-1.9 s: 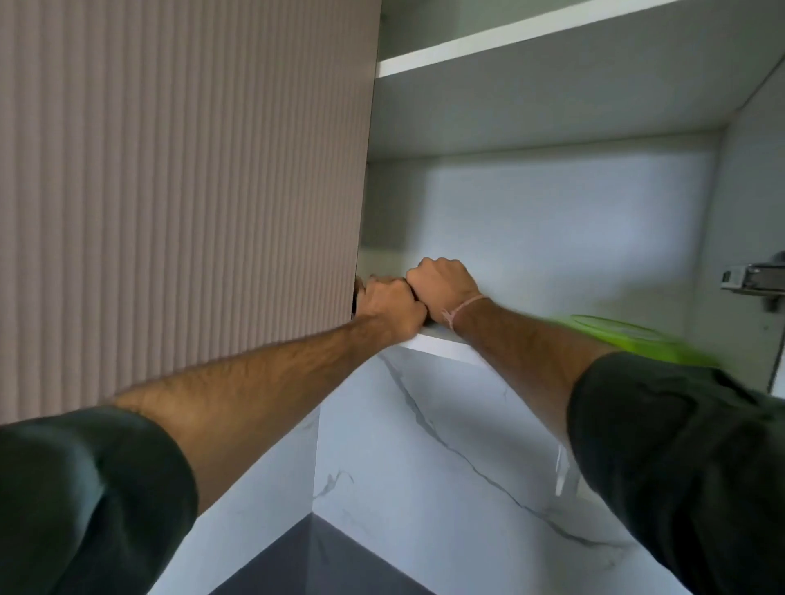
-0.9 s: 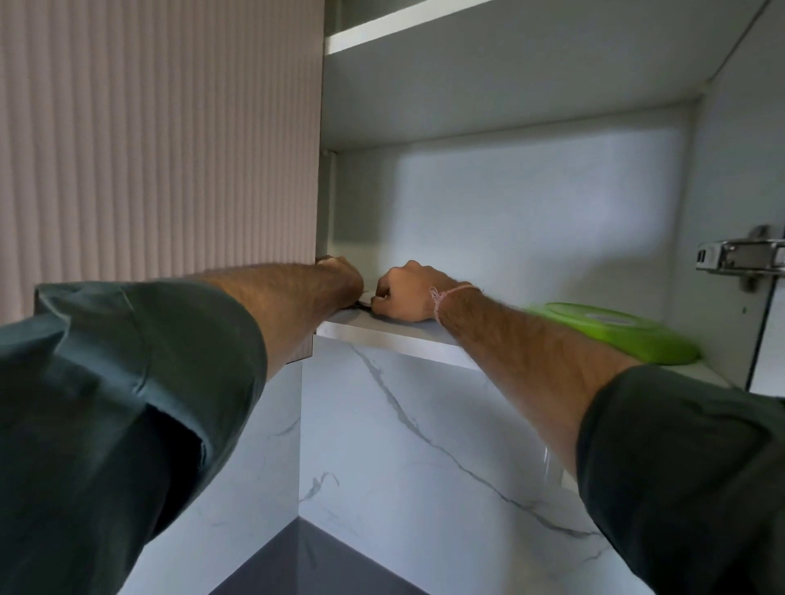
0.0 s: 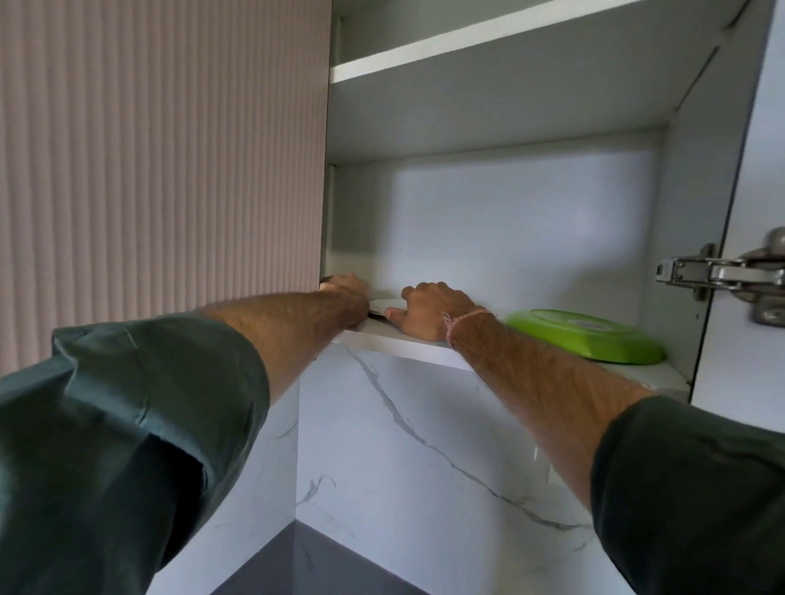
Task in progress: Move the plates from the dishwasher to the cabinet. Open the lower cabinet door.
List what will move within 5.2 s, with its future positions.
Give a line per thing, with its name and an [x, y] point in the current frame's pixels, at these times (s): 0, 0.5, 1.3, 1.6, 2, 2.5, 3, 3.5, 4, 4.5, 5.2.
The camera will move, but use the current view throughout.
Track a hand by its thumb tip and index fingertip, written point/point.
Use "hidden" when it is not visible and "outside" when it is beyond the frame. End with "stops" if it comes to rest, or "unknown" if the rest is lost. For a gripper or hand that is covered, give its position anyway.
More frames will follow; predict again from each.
flat white and dark plates: [381, 308] [418, 323] [418, 323] [418, 323] [418, 323] [418, 323] hidden hidden hidden hidden hidden
ribbed taupe wall cabinet door: [751, 245] [751, 245] outside outside hidden hidden outside [519, 81] [526, 156] [524, 190] [537, 318]
left hand: [354, 307]/[349, 300] [393, 318]/[390, 299] outside unknown
right hand: [389, 308]/[408, 302] [437, 309]/[450, 297] unknown

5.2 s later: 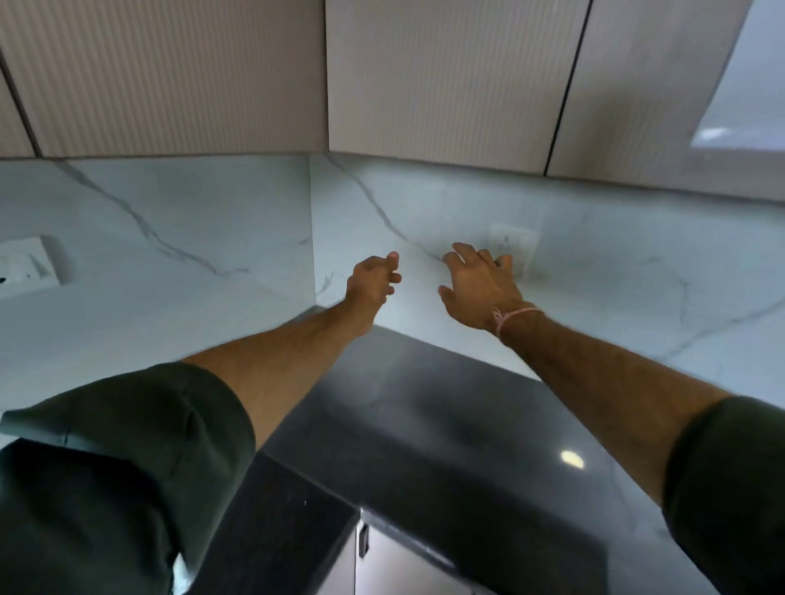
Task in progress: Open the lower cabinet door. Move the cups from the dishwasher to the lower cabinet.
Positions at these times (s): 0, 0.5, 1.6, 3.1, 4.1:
left hand: [394, 254]/[400, 270] [439, 512]/[441, 531] outside outside outside
right hand: [441, 287]/[449, 257] [484, 536]/[488, 527] outside outside outside

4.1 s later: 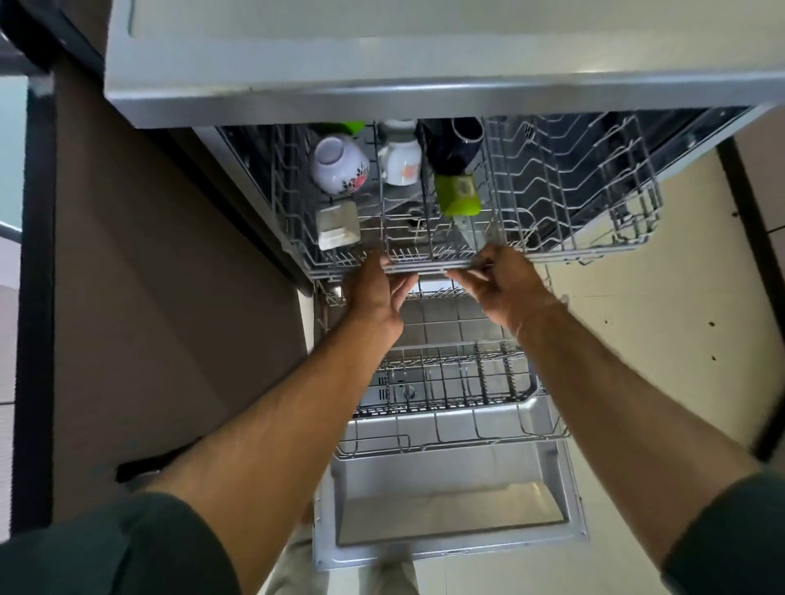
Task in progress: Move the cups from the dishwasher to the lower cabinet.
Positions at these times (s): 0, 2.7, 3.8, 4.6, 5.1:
empty wire plate rack: [442, 368] [448, 281] [449, 275] [449, 275] hidden
wire cup rack: [460, 190] [440, 245] [468, 268] [462, 275] [481, 283]
left hand: [392, 254]/[398, 256] [369, 294]/[399, 281] [374, 372]/[405, 340] [363, 382]/[395, 364] [319, 422]/[343, 414]
right hand: [471, 259]/[475, 254] [547, 305]/[523, 294] [580, 383]/[572, 371] [579, 393]/[547, 373] [637, 421]/[619, 436]

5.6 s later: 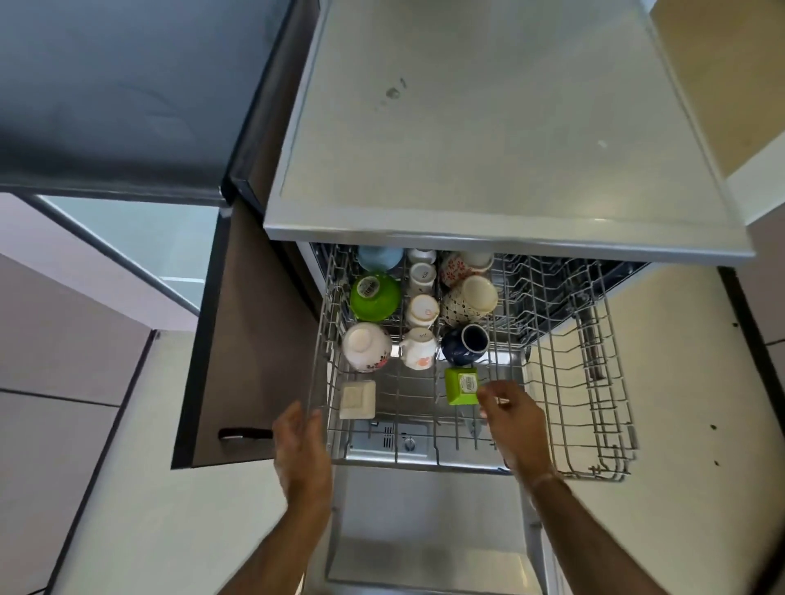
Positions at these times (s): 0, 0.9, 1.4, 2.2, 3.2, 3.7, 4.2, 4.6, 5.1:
small white cup with orange flower: [418, 348] [418, 348] [421, 343] [422, 352] [423, 350] [420, 347] [385, 322] [179, 288] [9, 276]
navy blue mug: [465, 343] [463, 343] [460, 341] [461, 342] [461, 341] [459, 343] [438, 334] [284, 304] [44, 280]
left hand: [315, 412]/[304, 404] [391, 362]/[381, 320] [434, 359]/[409, 329] [427, 373]/[411, 338] [427, 369]/[415, 330] [432, 368]/[414, 333] [404, 351]/[375, 300] [235, 319]/[175, 251] [53, 293]/[27, 246]
right hand: [480, 389]/[480, 390] [453, 355]/[480, 327] [450, 345]/[477, 317] [451, 360]/[477, 326] [443, 353]/[477, 330] [442, 357]/[475, 331] [406, 355]/[457, 306] [260, 346]/[308, 265] [33, 314]/[80, 244]

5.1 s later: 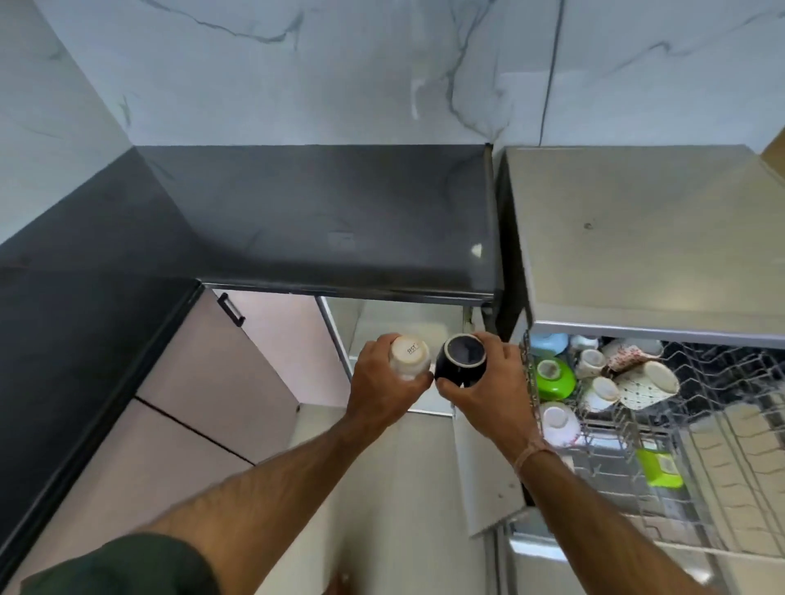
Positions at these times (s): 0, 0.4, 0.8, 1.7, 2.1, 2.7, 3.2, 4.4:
small white cup with orange flower: [408, 356] [380, 346] [397, 329] [413, 288] [419, 273] [423, 266] [420, 274] hidden
navy blue mug: [461, 359] [410, 342] [421, 334] [437, 287] [439, 275] [441, 267] [439, 274] hidden
left hand: [437, 368]/[405, 336] [398, 366]/[383, 338] [409, 343]/[393, 323] [422, 296]/[409, 280] [425, 277]/[415, 263] [429, 272]/[410, 253] [422, 294]/[410, 277] [407, 355]/[404, 332]
right hand: [439, 382]/[467, 335] [395, 358]/[426, 330] [409, 344]/[432, 326] [429, 290]/[450, 281] [433, 278]/[454, 269] [434, 272]/[456, 262] [431, 292]/[455, 281] [421, 347]/[440, 338]

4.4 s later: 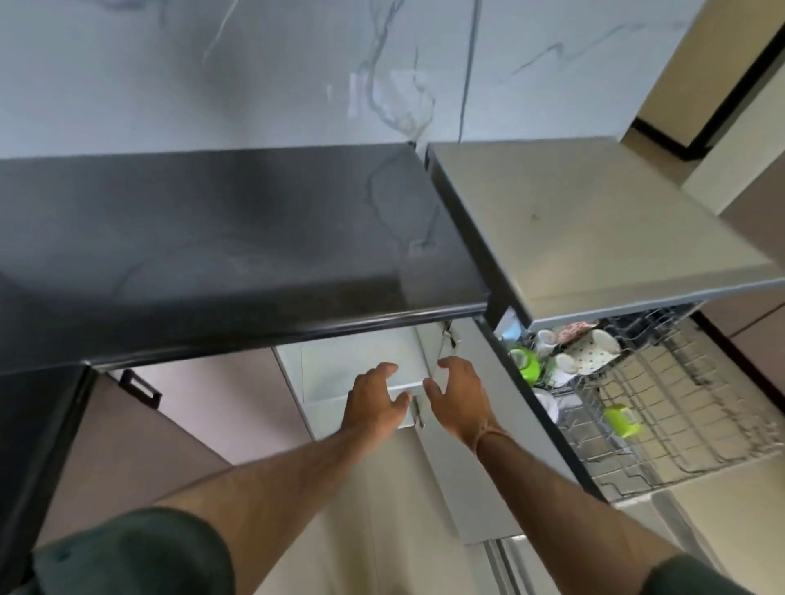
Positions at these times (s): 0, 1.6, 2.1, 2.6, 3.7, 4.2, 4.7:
white mug with red floral pattern: [574, 331] hidden hidden [591, 331] [572, 353] [391, 380] [352, 374]
cream mug with black dotted pattern: [592, 351] [584, 352] [579, 352] [610, 364] [624, 358] [438, 375] [390, 370]
right hand: [426, 377]/[439, 361] [587, 364]/[610, 349] [579, 354]/[605, 342] [608, 371]/[636, 348] [628, 408]/[681, 342] [425, 405]/[460, 348] [371, 389]/[393, 351]

